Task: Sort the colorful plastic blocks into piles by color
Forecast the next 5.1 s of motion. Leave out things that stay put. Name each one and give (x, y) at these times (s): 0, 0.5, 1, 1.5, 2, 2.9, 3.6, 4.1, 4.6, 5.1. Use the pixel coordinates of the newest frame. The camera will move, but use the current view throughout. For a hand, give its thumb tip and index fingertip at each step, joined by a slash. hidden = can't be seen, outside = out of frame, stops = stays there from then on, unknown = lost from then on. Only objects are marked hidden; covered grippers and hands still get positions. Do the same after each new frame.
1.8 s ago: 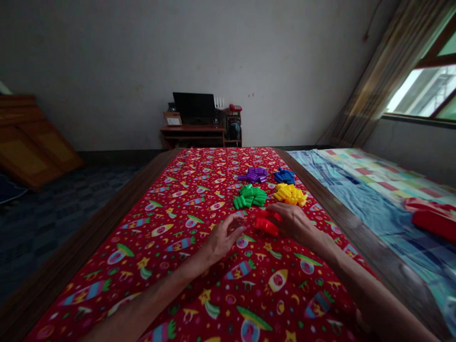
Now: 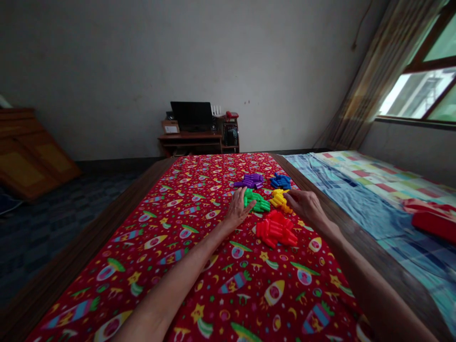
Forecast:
left hand: (256, 202)/(249, 188) (267, 208)/(266, 201) (267, 214)/(273, 216) (271, 219)/(276, 211) (287, 235)/(284, 217) (245, 184)/(251, 182) (247, 186)/(257, 187) (251, 186)/(257, 187) (249, 177)/(247, 174) (255, 180)/(250, 172)
right hand: (286, 195)/(287, 204) (288, 194)/(292, 205) (283, 214)/(276, 211) (284, 217)/(274, 217) (293, 216)/(281, 217) (298, 190)/(291, 188) (296, 193)/(289, 190) (295, 194)/(288, 191) (295, 194)/(287, 191) (292, 194)/(284, 192)

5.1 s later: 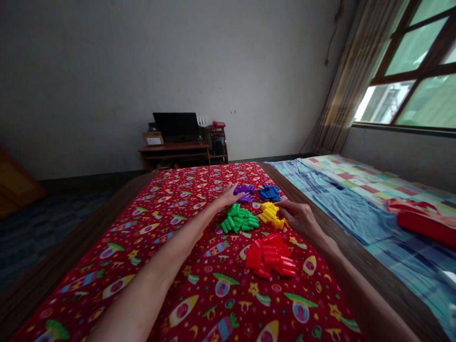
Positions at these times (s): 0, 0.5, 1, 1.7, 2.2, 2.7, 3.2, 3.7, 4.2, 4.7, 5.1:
left hand: (243, 193)/(237, 184) (195, 200)/(195, 193) (91, 256)/(87, 249) (78, 263)/(70, 258) (79, 261)/(71, 259) (79, 265)/(70, 260) (78, 266)/(75, 260) (83, 266)/(81, 259) (88, 258)/(88, 257) (109, 247)/(119, 236) (103, 247)/(120, 236)
right hand: (281, 210)/(273, 208) (300, 194)/(293, 192) (299, 202)/(296, 212) (301, 203)/(297, 212) (301, 204)/(297, 212) (301, 204)/(297, 213) (295, 177)/(281, 181) (248, 175)/(239, 183) (181, 201)/(171, 217) (187, 196)/(192, 205) (201, 193)/(198, 198)

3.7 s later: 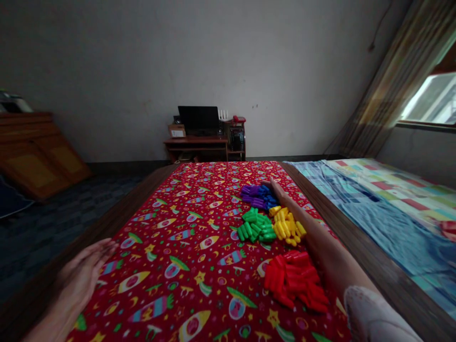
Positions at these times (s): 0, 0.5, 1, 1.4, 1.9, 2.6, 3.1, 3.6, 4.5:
left hand: (106, 253)/(105, 246) (111, 247)/(112, 245) (129, 240)/(139, 228) (123, 240)/(140, 228) outside/(314, 332) (208, 257)/(215, 246) (127, 315)/(128, 273) (132, 338)/(125, 279) (173, 207)/(175, 204)
right hand: (269, 177)/(259, 184) (199, 200)/(188, 215) (205, 194)/(208, 202) (220, 194)/(216, 198) (268, 210)/(257, 212) (233, 196)/(225, 203) (213, 215)/(215, 206) (185, 241)/(188, 219) (202, 204)/(204, 201)

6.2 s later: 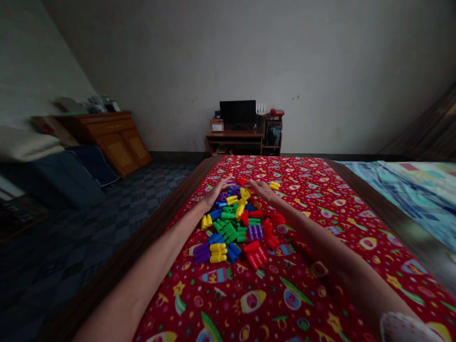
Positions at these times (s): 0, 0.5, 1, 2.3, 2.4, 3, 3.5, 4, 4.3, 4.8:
yellow plastic block: hidden hidden hidden hidden hidden hidden hidden (276, 217) (277, 224) (280, 232)
yellow plastic block: hidden hidden hidden hidden hidden hidden hidden (280, 230) (284, 234) (287, 241)
yellow plastic block: hidden hidden hidden (260, 263) (255, 263) (245, 262) (249, 248) (254, 261) stops
red plastic block: hidden hidden hidden hidden hidden hidden (284, 249) (285, 273) stops
blue plastic block: hidden hidden hidden hidden hidden hidden (302, 246) (305, 269) stops
purple plastic block: hidden hidden hidden hidden hidden hidden (274, 237) (278, 247) (278, 259) (278, 259)
left hand: (223, 178)/(232, 178) (258, 182)/(259, 183) (223, 193)/(228, 191) (248, 180)/(250, 181) (253, 182)/(256, 186) (297, 323)/(315, 305) (249, 214)/(253, 199) (254, 188)/(257, 183) (276, 197)/(280, 197) (236, 201)/(240, 198)
right hand: (247, 180)/(244, 187) (259, 181)/(254, 189) (263, 195)/(254, 197) (314, 210)/(300, 205) (312, 210)/(298, 205) (306, 217)/(292, 208) (315, 212)/(303, 204) (305, 187)/(293, 188) (287, 195)/(274, 201) (307, 218)/(305, 215)

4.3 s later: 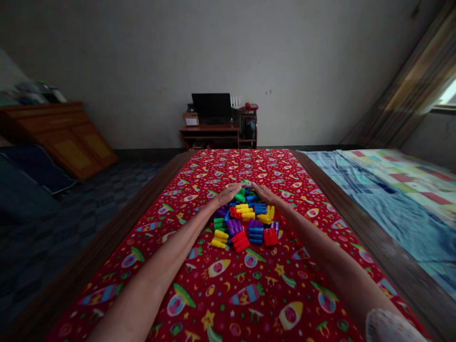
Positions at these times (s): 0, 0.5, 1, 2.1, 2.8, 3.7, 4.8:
yellow plastic block: hidden (267, 222) (297, 181) (294, 187) stops
yellow plastic block: hidden (278, 218) (278, 218) (302, 180) stops
yellow plastic block: hidden hidden (254, 193) (254, 193) (259, 184) (294, 180) (294, 180)
left hand: (242, 186)/(247, 186) (207, 193)/(212, 190) (210, 198)/(215, 198) stops
right hand: (250, 183)/(241, 189) (268, 201)/(268, 199) (295, 182)/(297, 193) (298, 181)/(300, 178) (265, 187)/(266, 190) (232, 201)/(227, 200) (270, 206)/(270, 207)

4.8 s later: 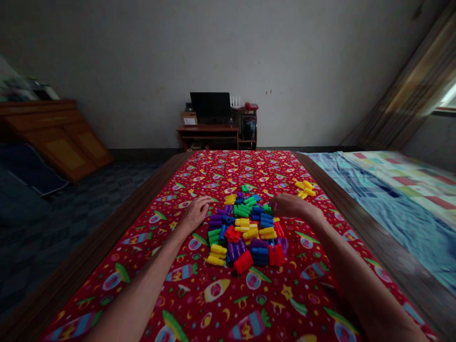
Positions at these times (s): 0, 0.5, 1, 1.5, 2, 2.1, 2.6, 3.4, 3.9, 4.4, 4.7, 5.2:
yellow plastic block: (253, 227) (277, 202) hidden hidden hidden hidden hidden hidden hidden hidden hidden hidden
yellow plastic block: (230, 199) (230, 199) (230, 199) (242, 186) (291, 192) stops
yellow plastic block: (242, 224) (242, 224) (242, 224) (242, 224) (242, 223) (239, 225) (297, 183) hidden hidden hidden hidden hidden
yellow plastic block: (250, 234) (250, 234) (250, 234) (250, 234) (250, 234) (250, 234) (250, 234) (250, 234) (256, 215) (275, 204) (283, 199) (283, 199)
yellow plastic block: hidden hidden hidden hidden hidden hidden (254, 244) (254, 244) (254, 244) (254, 244) (245, 232) (296, 182)
right hand: (273, 214)/(273, 215) (281, 204)/(280, 203) (271, 185)/(266, 186) (244, 192)/(240, 185) (249, 216)/(245, 213) (242, 231)/(236, 222) (293, 184)/(293, 179) (251, 227)/(248, 224) (259, 206)/(255, 206) (278, 187)/(276, 189) (246, 235)/(244, 229) (292, 181)/(292, 174)

